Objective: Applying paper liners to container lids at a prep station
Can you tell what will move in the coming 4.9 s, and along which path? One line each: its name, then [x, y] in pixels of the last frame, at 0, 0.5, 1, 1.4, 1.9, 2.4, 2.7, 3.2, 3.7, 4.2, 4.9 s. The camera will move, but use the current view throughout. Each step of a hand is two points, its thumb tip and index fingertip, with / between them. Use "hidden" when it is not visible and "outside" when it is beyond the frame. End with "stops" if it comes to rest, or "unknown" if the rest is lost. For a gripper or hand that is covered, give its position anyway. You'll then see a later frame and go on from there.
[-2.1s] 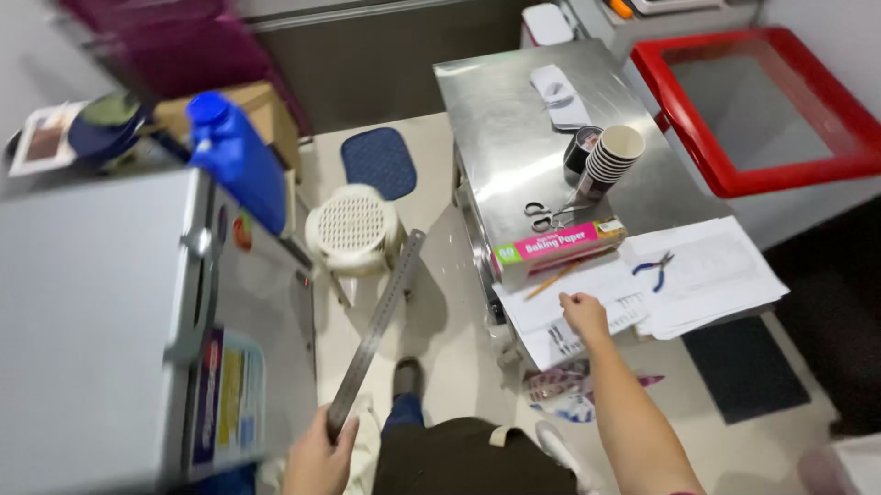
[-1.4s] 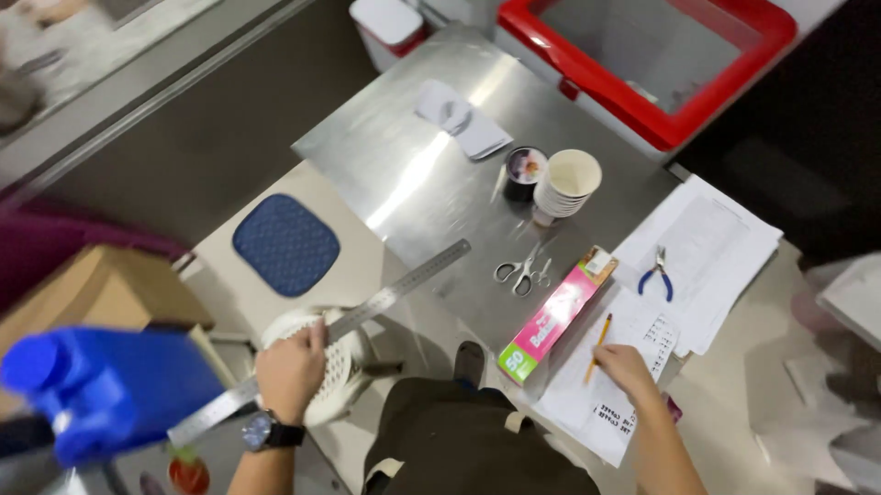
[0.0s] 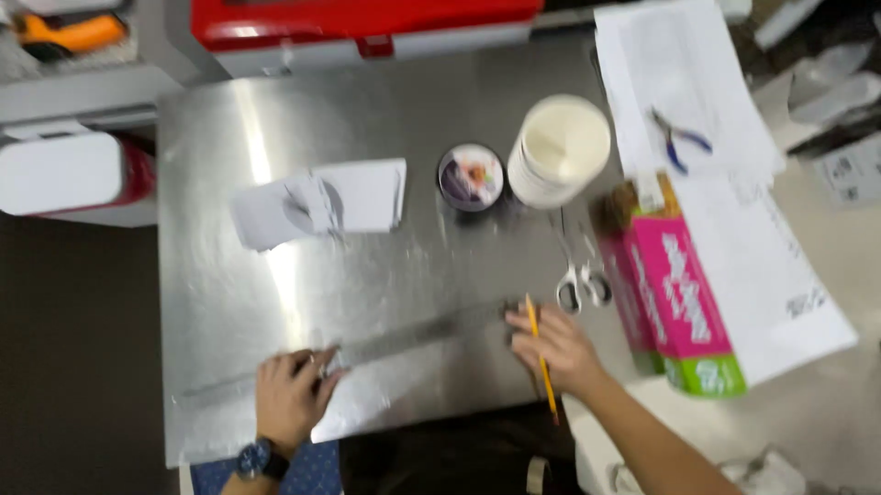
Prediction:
long steel ruler: [344, 356] [338, 297] [345, 272] stops
yellow pencil: [541, 357] [663, 323] [709, 328] [698, 313] [688, 322] [530, 362] [510, 334] [508, 338] [511, 340] [578, 378] [578, 378]
left hand: [345, 374]/[334, 348] [323, 350]/[317, 340] [351, 374]/[339, 335] [361, 377]/[334, 329] [368, 358]/[332, 311] [367, 356]/[332, 310] [364, 356]/[328, 314] [362, 354]/[322, 313] [354, 352]/[311, 313] [545, 366]/[539, 338] [860, 486]/[855, 478]
right hand: [514, 348]/[519, 347] [628, 304]/[657, 304] [662, 324]/[706, 311] [654, 311]/[701, 299] [650, 316]/[689, 312] [532, 360]/[521, 349] [522, 337]/[510, 310] [530, 329]/[530, 291] [510, 339]/[517, 310] [581, 418]/[577, 394] outside

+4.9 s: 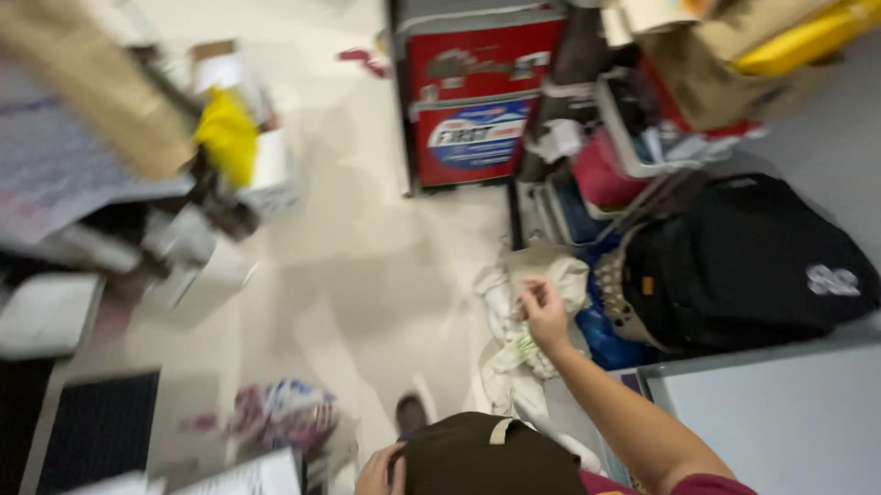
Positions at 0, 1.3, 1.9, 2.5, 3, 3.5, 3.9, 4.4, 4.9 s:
clear labeled zip bag of liners: hidden hidden outside [597, 198] [365, 395] outside outside outside outside
right hand: [525, 291]/[526, 285] [798, 82]/[794, 96] outside [629, 124]/[616, 119] [379, 312]/[371, 318] [284, 392]/[289, 402] outside outside outside

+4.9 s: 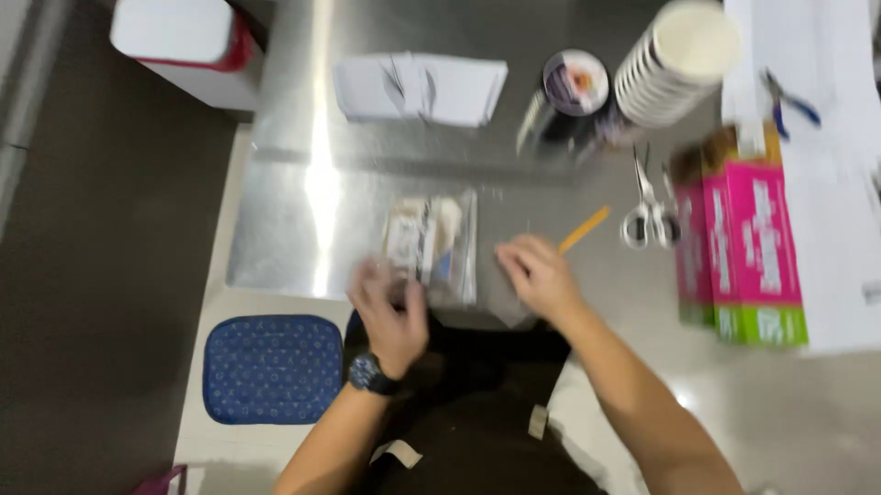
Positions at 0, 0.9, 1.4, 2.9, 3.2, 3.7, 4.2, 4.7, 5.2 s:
clear labeled zip bag of liners: [429, 247] [438, 251] [438, 251] [413, 238] [414, 251] stops
left hand: [422, 288]/[412, 290] [517, 311]/[515, 292] [505, 366]/[494, 360] [395, 249]/[391, 253] [426, 275]/[421, 277] [433, 281]/[424, 263] [415, 276]/[386, 224] [402, 264]/[375, 215] [404, 262]/[379, 217]
right hand: [503, 257]/[499, 253] [537, 273]/[533, 268] [519, 279]/[515, 274] [461, 260]/[458, 263] [447, 289]/[441, 269] [454, 265]/[449, 244] [437, 287]/[436, 270] [421, 294]/[421, 270] [426, 296]/[422, 269]

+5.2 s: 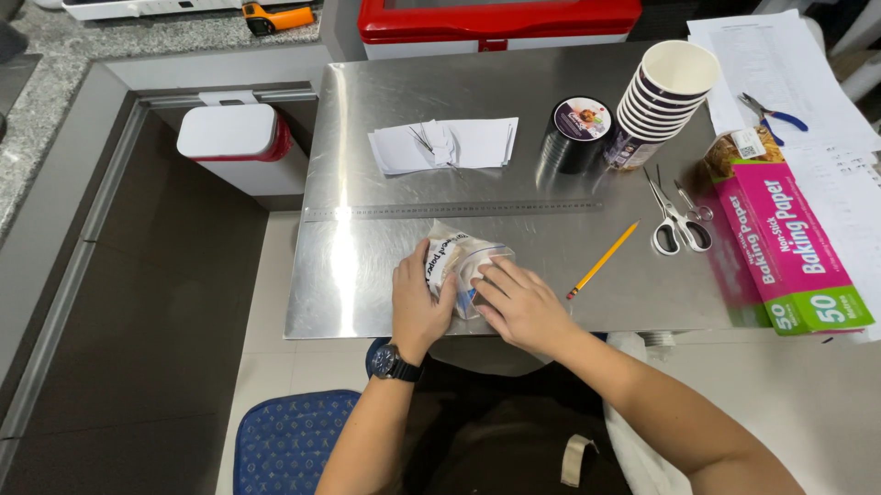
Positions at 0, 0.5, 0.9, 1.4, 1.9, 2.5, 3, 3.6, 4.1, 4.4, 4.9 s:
round white paper liner: hidden hidden hidden hidden hidden [494, 280] [496, 285] [555, 269] [552, 232] stops
left hand: [454, 277]/[427, 239] [451, 276]/[426, 240] [450, 278]/[426, 241] [454, 280]/[431, 242] [458, 282]/[435, 243] [470, 290]/[440, 246] [473, 298]/[447, 252] [497, 318]/[494, 281] [487, 308]/[485, 274] [478, 305]/[478, 274] [473, 303]/[473, 271]
right hand: [478, 309]/[471, 283] [473, 312]/[466, 283] [473, 313]/[464, 281] [489, 289]/[475, 277] [489, 278]/[480, 274] [500, 293]/[495, 290] [509, 299]/[498, 297] [582, 286]/[575, 282] [531, 299]/[523, 292] [513, 284]/[505, 281] [515, 294]/[510, 292]

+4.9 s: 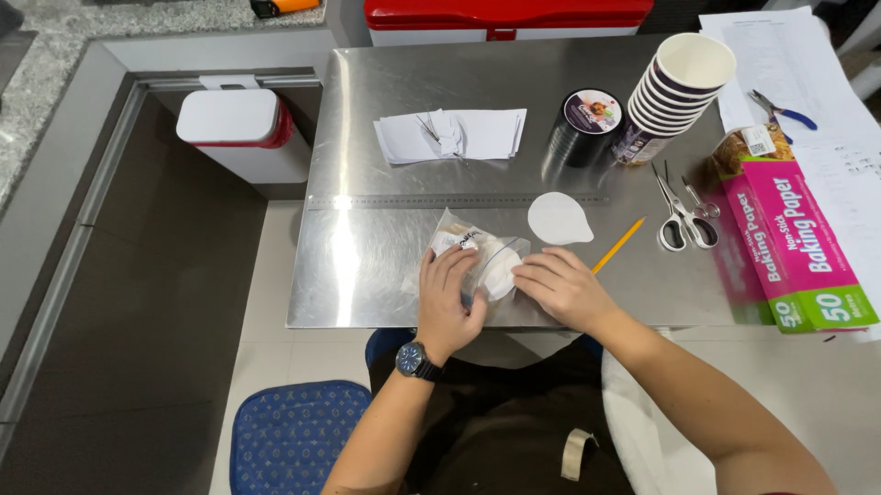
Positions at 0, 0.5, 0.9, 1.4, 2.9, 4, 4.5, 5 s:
round white paper liner: hidden hidden hidden hidden [502, 261] [546, 245] [554, 213] [556, 215]
left hand: [479, 291]/[480, 259] [504, 288]/[491, 236] [493, 298]/[488, 240] [483, 280]/[489, 239] [474, 266]/[468, 223] [470, 269]/[466, 221] [464, 263]/[467, 223] [473, 269]/[468, 228]
right hand: [521, 283]/[516, 281] [522, 284]/[519, 285] [515, 280]/[509, 275] [516, 280]/[507, 275] [500, 284]/[492, 277] [584, 245]/[566, 236] [560, 237]/[560, 235] [501, 285]/[490, 279]

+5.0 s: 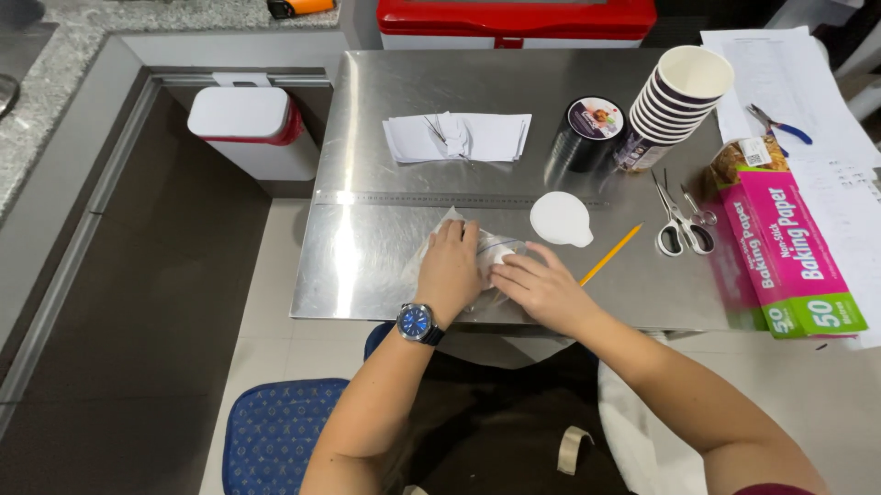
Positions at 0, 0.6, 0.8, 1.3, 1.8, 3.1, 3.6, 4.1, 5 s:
round white paper liner: hidden hidden [502, 259] [523, 256] [559, 215] [562, 219] [562, 219] [562, 219] hidden
round white paper liner: hidden hidden hidden hidden hidden hidden [501, 268] [572, 182] [558, 215]
right hand: [504, 285]/[494, 279] [493, 283]/[490, 280] [493, 281]/[494, 283] [557, 259]/[543, 260] [560, 238]/[560, 233] [493, 286]/[493, 281] [503, 284]/[499, 281] [581, 199]/[571, 196] [502, 288]/[495, 282]

